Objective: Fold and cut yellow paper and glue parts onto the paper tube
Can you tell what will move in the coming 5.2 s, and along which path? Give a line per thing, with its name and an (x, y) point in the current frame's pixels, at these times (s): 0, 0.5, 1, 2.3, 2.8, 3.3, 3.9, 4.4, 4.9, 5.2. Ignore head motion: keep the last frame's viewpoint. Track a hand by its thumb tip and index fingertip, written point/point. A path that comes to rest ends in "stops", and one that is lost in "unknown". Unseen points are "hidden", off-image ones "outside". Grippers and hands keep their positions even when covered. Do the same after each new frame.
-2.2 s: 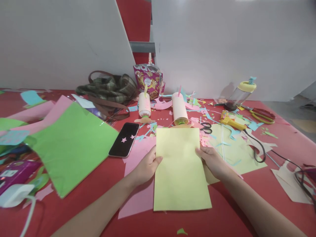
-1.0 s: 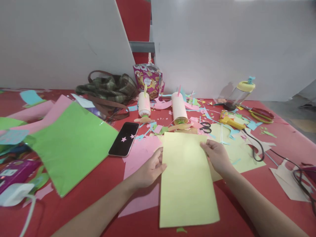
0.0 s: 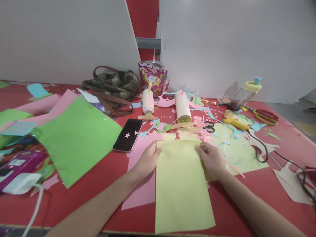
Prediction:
yellow paper sheet: (182, 184) (184, 186) (180, 181) (182, 182) (174, 146) (177, 150) (177, 155) (172, 170) stops
left hand: (164, 147)/(167, 143) (166, 148)/(170, 150) (160, 148)/(164, 145) (160, 142)/(165, 141) (158, 139)/(162, 134) (163, 144)/(167, 143) (162, 146)/(165, 149) (156, 160)/(160, 161) stops
right hand: (196, 147)/(198, 152) (197, 147)/(203, 155) (191, 154)/(188, 157) (193, 147)/(188, 145) (186, 158)/(193, 168) (191, 155)/(195, 163) (193, 151)/(198, 162) (192, 168)/(189, 171) (194, 167)/(186, 155) (190, 162)/(186, 150)

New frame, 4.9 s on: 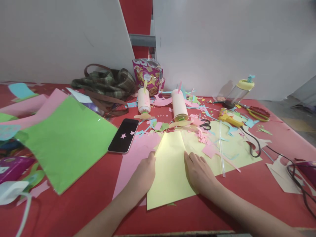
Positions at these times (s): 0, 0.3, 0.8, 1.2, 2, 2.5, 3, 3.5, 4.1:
right hand: (192, 165)/(184, 154) (188, 160)/(184, 149) (188, 157)/(182, 140) (187, 154)/(181, 137) (188, 154)/(180, 131) (189, 151)/(186, 152) (186, 143)/(185, 148) (188, 146)/(187, 150) (186, 150)/(188, 151)

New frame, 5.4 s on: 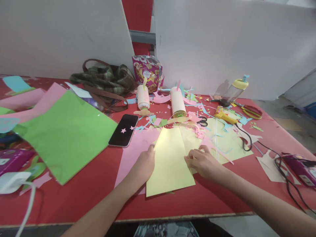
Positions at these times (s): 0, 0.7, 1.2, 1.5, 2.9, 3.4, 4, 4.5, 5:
yellow paper sheet: (170, 161) (170, 162) (170, 162) (170, 162) (185, 167) (167, 179) (172, 149) (178, 166) (177, 167)
left hand: (154, 153)/(156, 153) (155, 152)/(157, 152) (155, 152)/(157, 153) (154, 152)/(156, 150) (167, 156)/(162, 159) unknown
right hand: (190, 161)/(188, 163) (190, 179)/(187, 162) (179, 148)/(182, 144) (176, 139)/(180, 135) (178, 154)/(172, 158) (181, 168)/(169, 156) (204, 129)/(204, 133) (203, 139)/(209, 142) (200, 141)/(203, 141)

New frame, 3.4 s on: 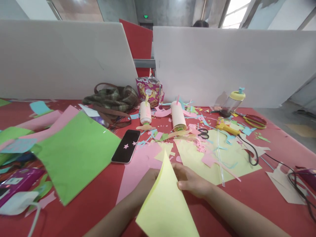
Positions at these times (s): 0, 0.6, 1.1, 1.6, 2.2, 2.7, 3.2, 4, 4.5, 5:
yellow paper sheet: (167, 201) (173, 166) (181, 184) (179, 185) (178, 184) (178, 186) (177, 183) (178, 184) (176, 176) (176, 178)
right hand: (180, 188)/(169, 174) (203, 144)/(204, 148) (205, 153)/(211, 156) (203, 155)/(205, 155) (200, 146)/(201, 151) (201, 148)/(202, 152) (201, 147)/(204, 154) (201, 149)/(207, 155) (202, 149)/(206, 156) (205, 152)/(208, 159)

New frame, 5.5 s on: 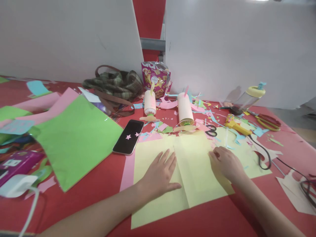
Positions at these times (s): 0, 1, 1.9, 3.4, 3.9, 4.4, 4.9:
yellow paper sheet: (179, 171) (179, 172) (180, 172) (180, 171) (179, 171) (156, 171) (156, 171)
yellow paper half sheet: hidden hidden hidden hidden hidden (207, 171) (220, 172)
left hand: (181, 186)/(176, 159) (181, 184)/(177, 163) (184, 198)/(179, 169) (185, 204)/(181, 175) (184, 203)/(181, 181) (185, 205)/(183, 175) (183, 205)/(183, 175)
right hand: (212, 153)/(216, 160) (215, 163)/(221, 172) (219, 168)/(225, 178) (227, 178)/(232, 190) (225, 175)/(229, 186) (232, 189)/(234, 196) (251, 189)/(247, 186)

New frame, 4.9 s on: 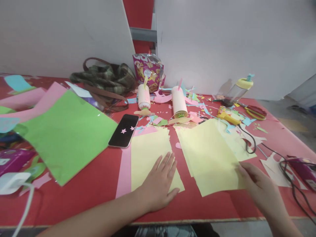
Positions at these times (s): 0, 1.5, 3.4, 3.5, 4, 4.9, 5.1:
yellow paper half sheet: (211, 158) (174, 144) (183, 156) (184, 156) (185, 157) (183, 158) (182, 158)
left hand: (178, 188)/(178, 163) (156, 147)/(153, 134) (170, 193)/(185, 180) (169, 192)/(184, 178) (170, 187)/(179, 175) (168, 173)/(173, 167) (168, 173)/(173, 167)
right hand: (237, 170)/(235, 168) (194, 147)/(192, 139) (186, 163)/(179, 155) (187, 163)/(180, 153) (191, 165)/(180, 154) (189, 169)/(178, 154) (189, 169)/(178, 154)

